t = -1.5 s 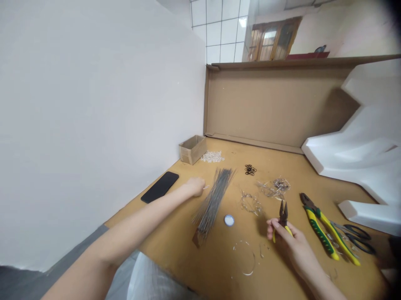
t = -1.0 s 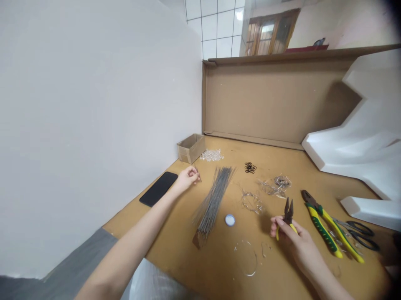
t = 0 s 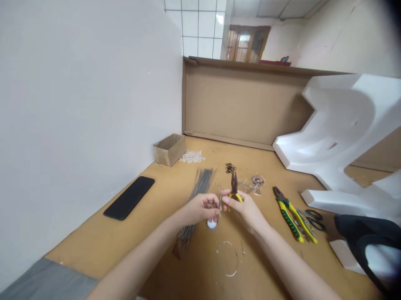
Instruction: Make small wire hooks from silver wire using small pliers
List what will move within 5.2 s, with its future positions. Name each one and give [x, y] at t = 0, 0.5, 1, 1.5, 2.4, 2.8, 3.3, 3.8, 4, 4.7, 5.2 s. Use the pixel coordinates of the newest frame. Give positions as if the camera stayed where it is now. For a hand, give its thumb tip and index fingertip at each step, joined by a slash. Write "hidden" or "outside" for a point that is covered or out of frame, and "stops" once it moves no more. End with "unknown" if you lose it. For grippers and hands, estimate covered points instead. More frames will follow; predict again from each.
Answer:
small yellow-handled pliers: [234, 190] [230, 195] [229, 193] [227, 198] [227, 198] [226, 198] [227, 197] [226, 199] [226, 199] [229, 196] [236, 190]
small bunch of short silver wires: [221, 203] [219, 206] [218, 200] [212, 194] [213, 198] [213, 198] [213, 198] [212, 197] [212, 197] [204, 198] [183, 178]
left hand: [223, 213]/[219, 211] [222, 210]/[222, 216] [217, 201]/[220, 210] [213, 197]/[217, 200] [214, 201]/[219, 204] [214, 201]/[219, 204] [216, 200]/[221, 203] [213, 199]/[218, 201] [213, 199]/[218, 201] [207, 190]/[209, 194] [185, 177]/[187, 178]
right hand: [225, 199]/[224, 195] [219, 201]/[222, 202] [221, 197]/[220, 198] [223, 203]/[222, 204] [223, 202]/[227, 209] [223, 202]/[225, 208] [225, 200]/[227, 207] [227, 201]/[226, 206] [225, 201]/[224, 205] [228, 198]/[229, 204] [233, 193]/[237, 199]

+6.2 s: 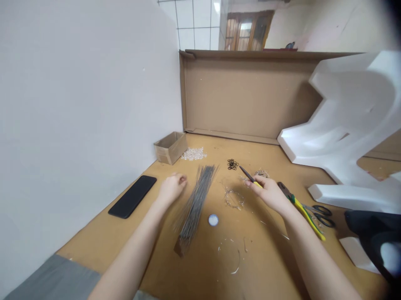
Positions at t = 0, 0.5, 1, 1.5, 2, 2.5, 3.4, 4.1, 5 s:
small yellow-handled pliers: [251, 178] [262, 177] [257, 175] [255, 177] [255, 177] [255, 177] [252, 177] stops
small bunch of short silver wires: [183, 179] [227, 186] [176, 186] [170, 192] [175, 190] [184, 187] [176, 184] [179, 182] [176, 192]
left hand: [189, 182]/[189, 183] [225, 189]/[226, 193] [176, 192]/[176, 194] [172, 203]/[169, 202] [178, 197]/[174, 198] [186, 192]/[184, 190] [180, 191]/[176, 191] [180, 192]/[178, 192] [176, 202]/[173, 201]
right hand: [248, 182]/[250, 189] [258, 179]/[259, 187] [253, 180]/[255, 186] [251, 182]/[251, 187] [249, 181]/[251, 187] [249, 181]/[252, 187] [248, 182]/[250, 188] stops

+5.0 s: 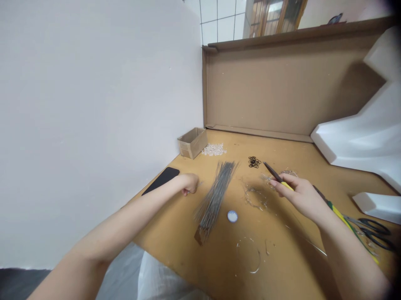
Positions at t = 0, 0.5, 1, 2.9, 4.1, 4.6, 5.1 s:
small yellow-handled pliers: [278, 178] [278, 177] [278, 177] [272, 179] [242, 194] stops
left hand: [196, 195]/[194, 193] [200, 186]/[198, 181] [198, 183]/[197, 182] unknown
right hand: [271, 182]/[274, 188] [271, 182]/[274, 188] [272, 181]/[277, 189] [267, 183]/[269, 189] [238, 198]/[237, 205] [239, 198]/[242, 207] [240, 198]/[243, 206]

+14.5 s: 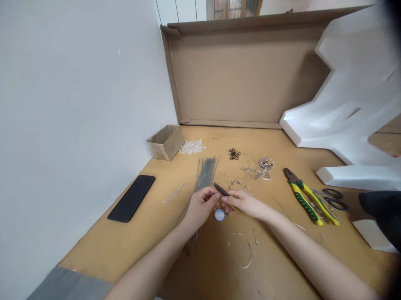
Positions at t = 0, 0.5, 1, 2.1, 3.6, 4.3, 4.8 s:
right hand: [221, 198]/[224, 207] [221, 199]/[226, 208] [225, 199]/[226, 206] [223, 200]/[225, 206] [223, 197]/[227, 207] [229, 196]/[231, 195] [228, 197]/[229, 203]

